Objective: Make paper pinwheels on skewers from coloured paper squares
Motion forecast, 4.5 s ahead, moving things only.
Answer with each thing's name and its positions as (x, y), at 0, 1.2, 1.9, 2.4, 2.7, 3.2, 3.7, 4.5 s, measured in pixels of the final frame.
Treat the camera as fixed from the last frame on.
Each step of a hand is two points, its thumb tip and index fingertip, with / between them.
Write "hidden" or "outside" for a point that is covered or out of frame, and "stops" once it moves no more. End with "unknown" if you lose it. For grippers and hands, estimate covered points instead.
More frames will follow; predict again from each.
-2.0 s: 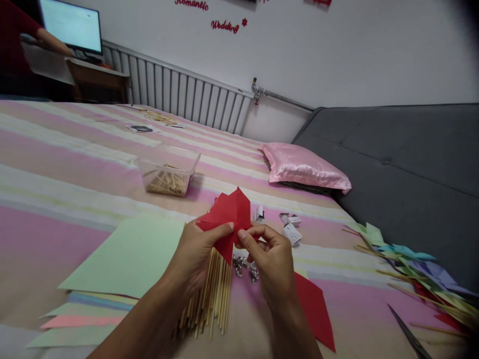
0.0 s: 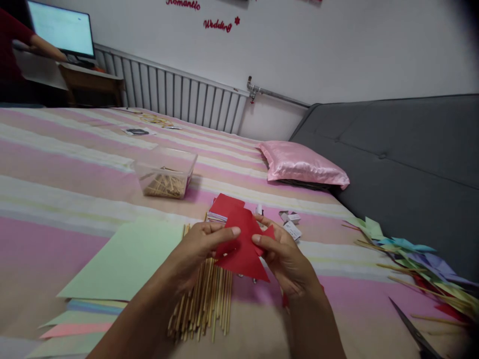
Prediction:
red paper pinwheel: (244, 239) (218, 221) (229, 222) (234, 221) (237, 222) (235, 221) (244, 228) (242, 250)
left hand: (243, 230)/(239, 244) (220, 217)/(217, 214) (234, 220)/(229, 217) (237, 223)/(235, 215) (241, 225)/(237, 219) (238, 221)/(235, 218) (246, 229)/(244, 222) (248, 249)/(235, 256)
right hand: (255, 234)/(255, 214) (242, 253)/(234, 238) (234, 233)/(234, 239) (242, 227)/(246, 237) (241, 227)/(245, 237) (244, 228)/(260, 226) (251, 226)/(261, 211) (242, 245)/(248, 218)

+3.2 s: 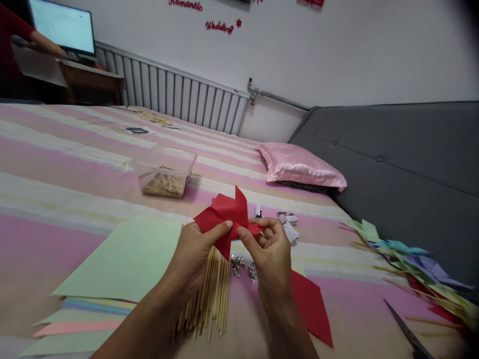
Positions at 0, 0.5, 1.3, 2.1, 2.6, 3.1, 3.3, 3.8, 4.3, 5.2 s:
red paper pinwheel: (233, 220) (242, 227) (240, 249) (221, 223) (226, 223) (230, 225) (233, 225) (233, 225) (231, 226) (237, 249)
left hand: (236, 221)/(233, 217) (244, 228)/(242, 221) (245, 248)/(232, 255) (221, 221)/(220, 222) (231, 225)/(224, 232) (235, 227)/(229, 237) (237, 228)/(231, 239) (238, 229)/(233, 239) (236, 230)/(230, 240) (230, 257)/(223, 265)
right hand: (242, 228)/(258, 226) (249, 226)/(259, 212) (239, 245)/(246, 218) (225, 254)/(218, 245) (228, 236)/(229, 241) (232, 232)/(235, 242) (234, 232)/(237, 243) (235, 231)/(236, 243) (233, 234)/(235, 244) (249, 240)/(244, 224)

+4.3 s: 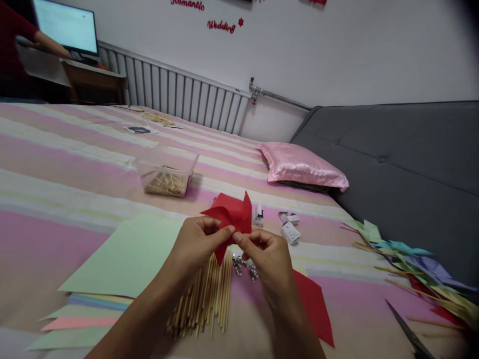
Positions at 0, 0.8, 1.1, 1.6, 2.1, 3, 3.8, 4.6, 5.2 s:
red paper pinwheel: (234, 224) (240, 248) (242, 253) (241, 251) (238, 246) (225, 221) stops
left hand: (238, 229)/(232, 238) (232, 255)/(225, 263) stops
right hand: (235, 233)/(237, 243) (251, 238)/(246, 223) (246, 243)/(242, 233) (245, 243)/(242, 237) (244, 241)/(242, 230) (249, 258)/(243, 259) (256, 250)/(246, 247) (253, 253)/(248, 257) (254, 250)/(250, 253)

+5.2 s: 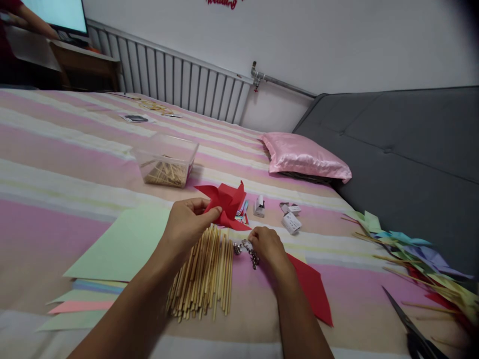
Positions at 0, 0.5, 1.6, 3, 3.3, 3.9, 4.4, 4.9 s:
red paper pinwheel: (225, 207) (225, 207) (240, 218) (249, 217) (249, 219) (251, 221) (259, 219) (263, 217)
left hand: (224, 210)/(220, 215) (224, 210)/(221, 215) (247, 220)/(239, 229) (245, 221)/(247, 226) (245, 222)/(251, 221) (248, 226)/(256, 223) (232, 209)/(233, 217) (194, 240)/(177, 243)
right hand: (254, 239)/(250, 242) (255, 242)/(248, 241) (246, 227)/(244, 228) (251, 221)/(260, 201) (248, 222)/(245, 212) (250, 222)/(246, 214) (257, 217)/(256, 211) (263, 217)/(262, 212)

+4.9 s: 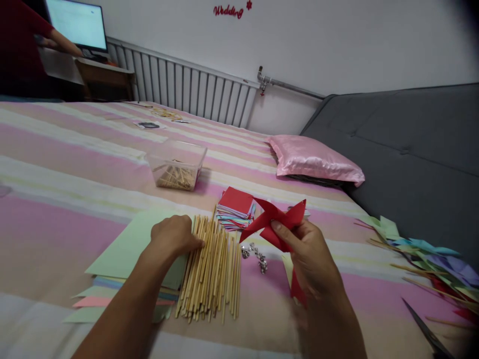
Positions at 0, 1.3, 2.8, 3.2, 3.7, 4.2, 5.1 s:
red paper pinwheel: (272, 220) (272, 229) (273, 237) (274, 238) (276, 238) (278, 246) (284, 243)
wooden skewer: hidden (224, 214) (250, 224) (251, 224) (252, 224) (254, 228) (258, 228)
left hand: (204, 241)/(188, 244) (216, 219)/(220, 223) (233, 226)/(237, 233) (233, 226)/(239, 232) (231, 225)/(238, 229) (234, 229)/(242, 230) (237, 228)/(246, 229)
right hand: (272, 221)/(271, 216) (269, 227)/(268, 225) (264, 235)/(268, 234) (264, 236)/(269, 235) (266, 238)/(271, 237) (269, 242)/(278, 240) (274, 240)/(286, 241)

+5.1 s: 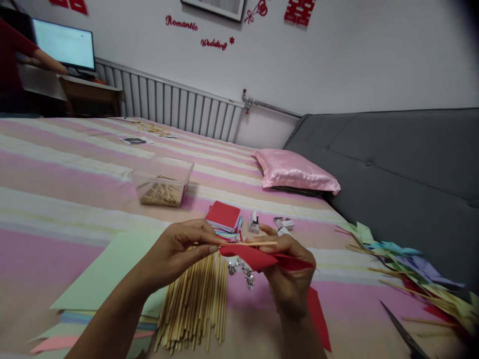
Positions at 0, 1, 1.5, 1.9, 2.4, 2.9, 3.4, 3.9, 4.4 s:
red paper pinwheel: (262, 258) (259, 234) (252, 207) (256, 204) (257, 209) (257, 205) (262, 220) (263, 221) (269, 225)
wooden skewer: (239, 244) (224, 244) (219, 226) (223, 225) (224, 226) (223, 225) (229, 234) (229, 235) (235, 240)
silver thumbtack: hidden hidden (251, 206) (257, 203) (257, 209) (257, 205) (262, 220) (263, 221) (268, 226)
left hand: (219, 246)/(228, 247) (223, 247)/(232, 247) (211, 234)/(210, 248) (218, 234)/(222, 244) (216, 236)/(218, 247) (217, 236)/(221, 246) (218, 242)/(221, 254) (218, 242)/(222, 254) (223, 248)/(228, 258)
right hand: (253, 256)/(263, 256) (260, 233)/(260, 226) (273, 223)/(271, 221) (258, 227)/(260, 228) (291, 219)/(290, 212) (262, 229)/(267, 222) (290, 219)/(294, 211) (274, 226)/(274, 215) (270, 224)/(269, 216)

